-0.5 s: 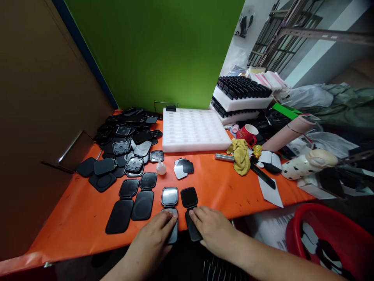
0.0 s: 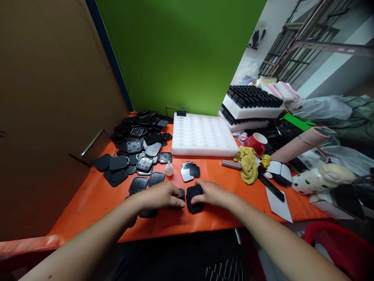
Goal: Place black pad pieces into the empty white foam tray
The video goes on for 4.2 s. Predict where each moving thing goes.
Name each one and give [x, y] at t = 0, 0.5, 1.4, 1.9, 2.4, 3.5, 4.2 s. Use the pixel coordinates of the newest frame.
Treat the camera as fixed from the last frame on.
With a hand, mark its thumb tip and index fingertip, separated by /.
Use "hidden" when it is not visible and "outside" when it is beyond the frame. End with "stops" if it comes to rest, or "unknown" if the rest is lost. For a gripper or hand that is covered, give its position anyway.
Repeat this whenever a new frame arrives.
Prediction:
black folding pad: [154, 184] [154, 184] [157, 186] [159, 205] [152, 204] [192, 146] [179, 114]
black folding pad: [136, 191] [136, 191] [135, 211] [134, 218] [133, 203] hidden [164, 117]
left hand: [184, 203]/[177, 205] [182, 193]/[178, 187] [123, 239]/[136, 213] [123, 245]/[135, 226] [140, 201]/[138, 189] unknown
right hand: [191, 202]/[194, 188] [191, 199]/[197, 185] [132, 237]/[143, 194] [151, 234]/[147, 220] [146, 198]/[157, 186] [194, 143]/[197, 141] [178, 115]/[176, 114]

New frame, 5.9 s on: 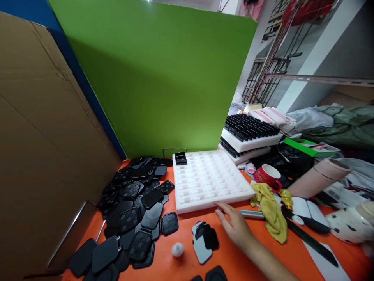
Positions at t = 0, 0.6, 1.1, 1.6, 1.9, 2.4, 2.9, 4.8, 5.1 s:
black folding pad: [216, 276] [216, 276] outside outside [235, 266] [187, 163] hidden [185, 167] [185, 167]
black folding pad with silver plate: [197, 279] [197, 279] outside outside outside [162, 198] [175, 170] [185, 172] [185, 172]
right hand: [219, 210]/[213, 203] [230, 254]/[219, 246] outside/[211, 273] outside [255, 269]/[241, 256] [194, 160]/[188, 159] [184, 166]/[181, 167] [220, 219]/[214, 214] [247, 277]/[236, 269]

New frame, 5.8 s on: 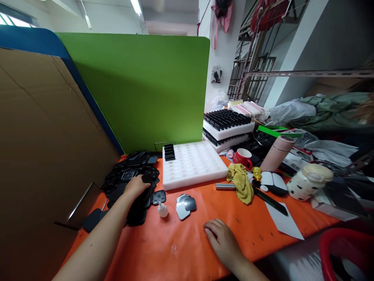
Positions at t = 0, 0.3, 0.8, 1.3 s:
black folding pad: [147, 183] [131, 204] [180, 269] [166, 256]
left hand: [147, 179]/[145, 177] [133, 195]/[134, 195] outside/[180, 274] [178, 266]/[181, 254]
right hand: [210, 230]/[203, 232] [210, 230]/[204, 231] [187, 250]/[187, 251] outside

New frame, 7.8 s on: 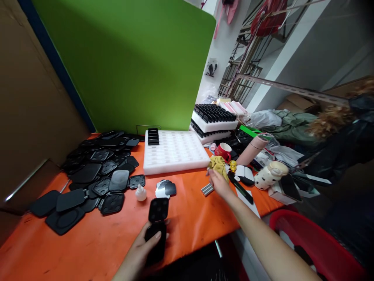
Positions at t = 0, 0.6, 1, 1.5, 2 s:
black folding pad: [157, 229] [163, 236] [158, 242] [156, 252] [160, 247]
silver metal rod: [209, 171] [172, 230] [169, 238] [164, 235] [171, 241]
left hand: [161, 229]/[162, 220] [162, 254]/[165, 228] [157, 266]/[159, 235] [162, 262]/[159, 238] [160, 270]/[165, 244]
right hand: [210, 170]/[206, 176] [167, 237]/[171, 238] [158, 248]/[162, 245] [166, 237]/[165, 247] [160, 257]/[167, 251]

